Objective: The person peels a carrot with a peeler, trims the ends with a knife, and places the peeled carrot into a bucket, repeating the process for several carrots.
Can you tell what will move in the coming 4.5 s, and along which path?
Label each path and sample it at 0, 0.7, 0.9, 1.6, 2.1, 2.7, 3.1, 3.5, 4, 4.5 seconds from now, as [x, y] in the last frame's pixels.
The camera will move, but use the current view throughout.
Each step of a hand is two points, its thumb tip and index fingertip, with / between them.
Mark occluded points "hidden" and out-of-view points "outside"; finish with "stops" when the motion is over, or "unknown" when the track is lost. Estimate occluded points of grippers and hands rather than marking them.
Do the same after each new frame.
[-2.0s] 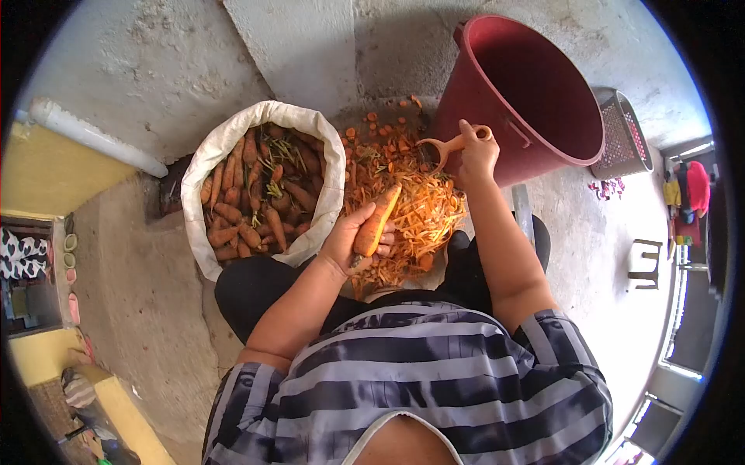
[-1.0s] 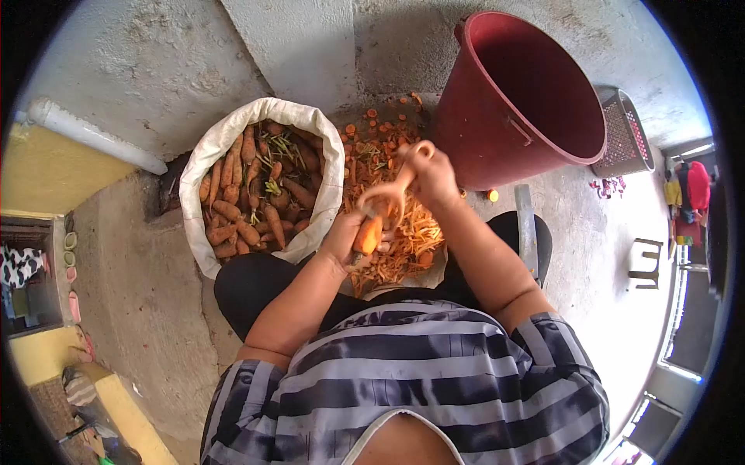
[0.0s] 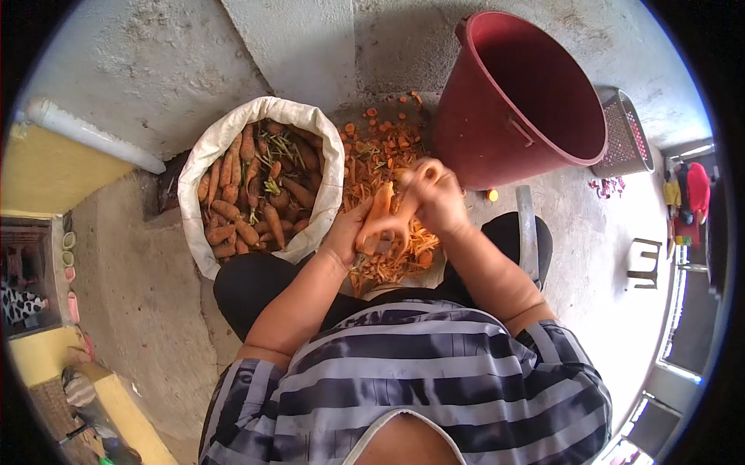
peach Y-shaped peeler: [403, 213] [390, 219] [417, 153] [428, 143] [408, 239] [380, 242] [382, 253] [379, 235] [395, 223] [381, 219]
large knife with black handle: [529, 238] [529, 238] [529, 238] [529, 238] [529, 238] [539, 269] [532, 268] [437, 237] [434, 217] [439, 216]
slender tapered carrot: [376, 216] [375, 218] [377, 230] [384, 232] [386, 229] [409, 251] [412, 262] [404, 242] [409, 233] [402, 223]
left hand: [369, 200]/[387, 202] [371, 204]/[390, 206] [374, 203]/[390, 210] [378, 204]/[406, 214] [381, 205]/[405, 208] [422, 274]/[411, 255] [421, 280]/[406, 259] [405, 258]/[397, 235] [407, 248]/[405, 227] [413, 242]/[407, 219]
right hand: [404, 173]/[413, 178] [389, 182]/[397, 184] [423, 127]/[428, 135] [433, 117]/[440, 125] [404, 275]/[400, 245] [530, 288]/[552, 280] [523, 272]/[519, 265] [426, 248]/[421, 236] [422, 216]/[423, 226] [418, 229]/[433, 217]

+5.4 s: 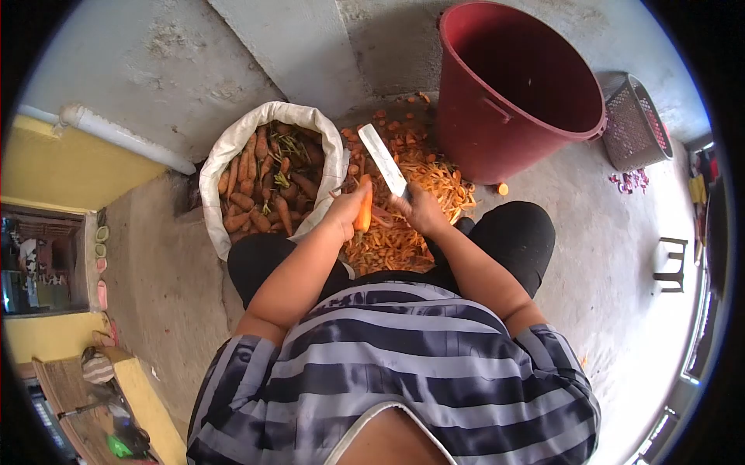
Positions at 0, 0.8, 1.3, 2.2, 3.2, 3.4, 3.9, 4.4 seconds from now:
peach Y-shaped peeler: [347, 198] [353, 200] [358, 201] [359, 192] [269, 170] [271, 159] [251, 142] [324, 169]
large knife with black handle: [398, 186] [394, 185] [409, 181] [404, 178] [516, 90] [504, 146] [490, 193] [499, 210]
slender tapered carrot: [363, 206] [372, 198] [374, 188] [376, 183] [472, 27] hidden hidden hidden
medium blunt-tipped carrot: hidden hidden hidden hidden hidden hidden [272, 151] [342, 202]
left hand: [365, 183]/[374, 195] [358, 180]/[367, 182] [361, 191]/[366, 183] [370, 190]/[369, 176] [288, 171]/[281, 171] [285, 166]/[273, 162] [268, 143]/[265, 141] [319, 170]/[338, 168]
right hand: [387, 201]/[404, 194] [382, 204]/[400, 195] [401, 181]/[408, 197] [409, 171]/[408, 199] [506, 88]/[500, 91] [494, 183]/[518, 160] [479, 213]/[504, 177] [345, 187]/[328, 213]

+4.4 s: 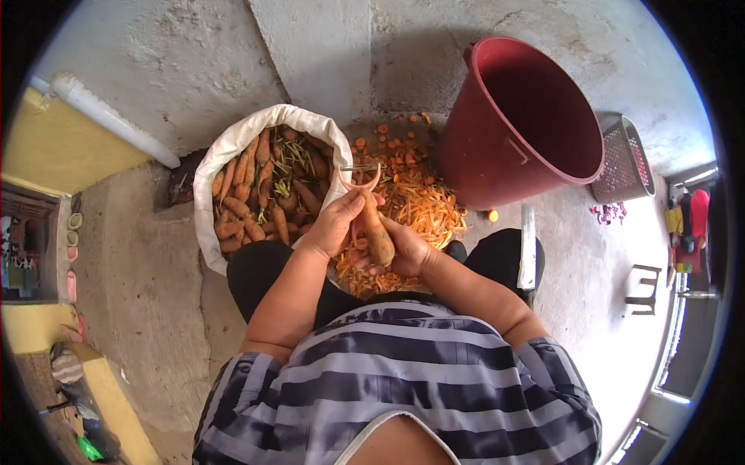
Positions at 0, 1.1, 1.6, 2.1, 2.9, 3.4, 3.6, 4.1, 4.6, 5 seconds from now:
peach Y-shaped peeler: [362, 194] [453, 173] [404, 205] [393, 209] [412, 190] [459, 161] [405, 211] [456, 175] [458, 174] [402, 215]
medium blunt-tipped carrot: [376, 230] [370, 214] [377, 217] [373, 229] [377, 218] [379, 216] [387, 217] [383, 216] [388, 220] [388, 227]
left hand: [359, 196]/[376, 194] [366, 197]/[377, 202] [367, 195]/[387, 206] [370, 204]/[388, 206] [374, 200]/[390, 206] [372, 201]/[394, 206] [377, 205]/[392, 208] [379, 203]/[395, 210] [385, 207]/[402, 211] [389, 208]/[403, 213]
right hand: [378, 214]/[357, 239] [488, 166]/[479, 165] [418, 166]/[407, 165] [398, 180]/[398, 182] [423, 166]/[425, 166] [470, 144]/[472, 149] [409, 186]/[413, 188] [469, 156]/[470, 165] [464, 156]/[470, 163] [404, 190]/[410, 189]

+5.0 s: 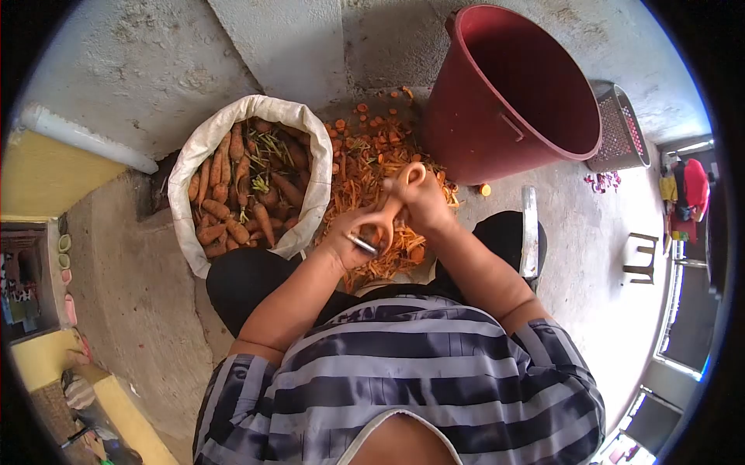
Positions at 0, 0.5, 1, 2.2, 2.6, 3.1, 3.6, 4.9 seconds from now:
peach Y-shaped peeler: [389, 210] [414, 202] [444, 159] [447, 148] [393, 214] [424, 176] [451, 147] [381, 208]
right hand: [388, 183]/[395, 180] [421, 166]/[423, 174] [457, 140]/[459, 149] [454, 125]/[459, 138] [389, 184]/[396, 185] [433, 144]/[436, 152] [459, 128]/[461, 136] [382, 174]/[390, 179]

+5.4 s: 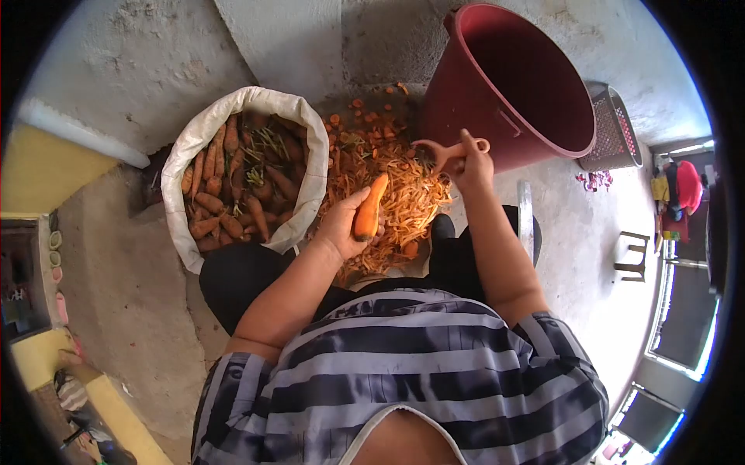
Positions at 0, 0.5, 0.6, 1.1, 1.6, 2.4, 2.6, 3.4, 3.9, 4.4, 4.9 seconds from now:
peach Y-shaped peeler: [449, 151] [445, 142] [427, 162] [438, 145] [435, 149] [433, 170] [403, 219] [360, 200] [358, 193] [370, 184] [349, 182]
large knife with black handle: [525, 230] [525, 230] [525, 230] [525, 230] [525, 230] [525, 230] [525, 230] [502, 233] [401, 194] [401, 185] [406, 179]
medium blunt-tipped carrot: [370, 207] [370, 209] [369, 209] [379, 215] [379, 216] [381, 212] [383, 214] [392, 215] [384, 208] [383, 200] [368, 201]
left hand: [366, 188]/[382, 191] [364, 188]/[380, 191] [362, 188]/[379, 190] [375, 196]/[390, 195] [374, 198]/[386, 201] [385, 204]/[395, 201] [383, 199]/[402, 199] [399, 228]/[399, 205] [385, 219]/[386, 198] [384, 208]/[390, 188] [375, 179]/[373, 187]
right hand: [464, 135]/[465, 140] [457, 124]/[460, 134] [440, 135]/[442, 143] [446, 123]/[447, 132] [446, 125]/[448, 134] [444, 153]/[445, 161] [407, 246]/[407, 222] [499, 267]/[500, 238] [400, 203]/[397, 208] [397, 184]/[398, 204] [392, 189]/[403, 192]

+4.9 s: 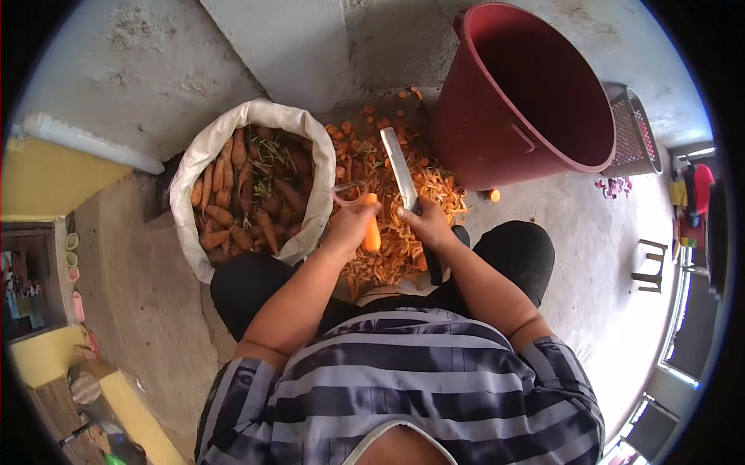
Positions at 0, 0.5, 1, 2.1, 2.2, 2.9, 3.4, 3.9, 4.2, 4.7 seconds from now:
peach Y-shaped peeler: [350, 203] [357, 206] [364, 208] [358, 195] [364, 207] [310, 180] [236, 185] [227, 155] [302, 215] [364, 232]
large knife with black handle: [410, 200] [382, 202] [402, 194] [400, 196] [405, 191] [549, 155] [539, 234] [531, 254] stops
medium blunt-tipped carrot: [370, 223] [372, 225] [383, 209] [382, 211] [388, 214] [514, 68] hidden hidden hidden hidden
thick carrot with green stem: hidden hidden hidden hidden hidden hidden hidden [273, 162] [384, 216] [373, 222]
left hand: [377, 201]/[376, 208] [369, 199]/[384, 202] [364, 190]/[376, 198] [380, 214]/[375, 219] [380, 214]/[381, 227] [330, 188]/[326, 195] [266, 188]/[251, 190] [263, 162]/[251, 163] [341, 226]/[336, 221] [376, 253]/[387, 238]
right hand: [394, 212]/[408, 212] [371, 249]/[402, 214] [414, 192]/[394, 217] [405, 192]/[395, 219] [407, 187]/[397, 212] [579, 103]/[566, 107] [520, 265]/[552, 243] [473, 231]/[464, 228] [414, 192]/[393, 196] [423, 192]/[397, 211]

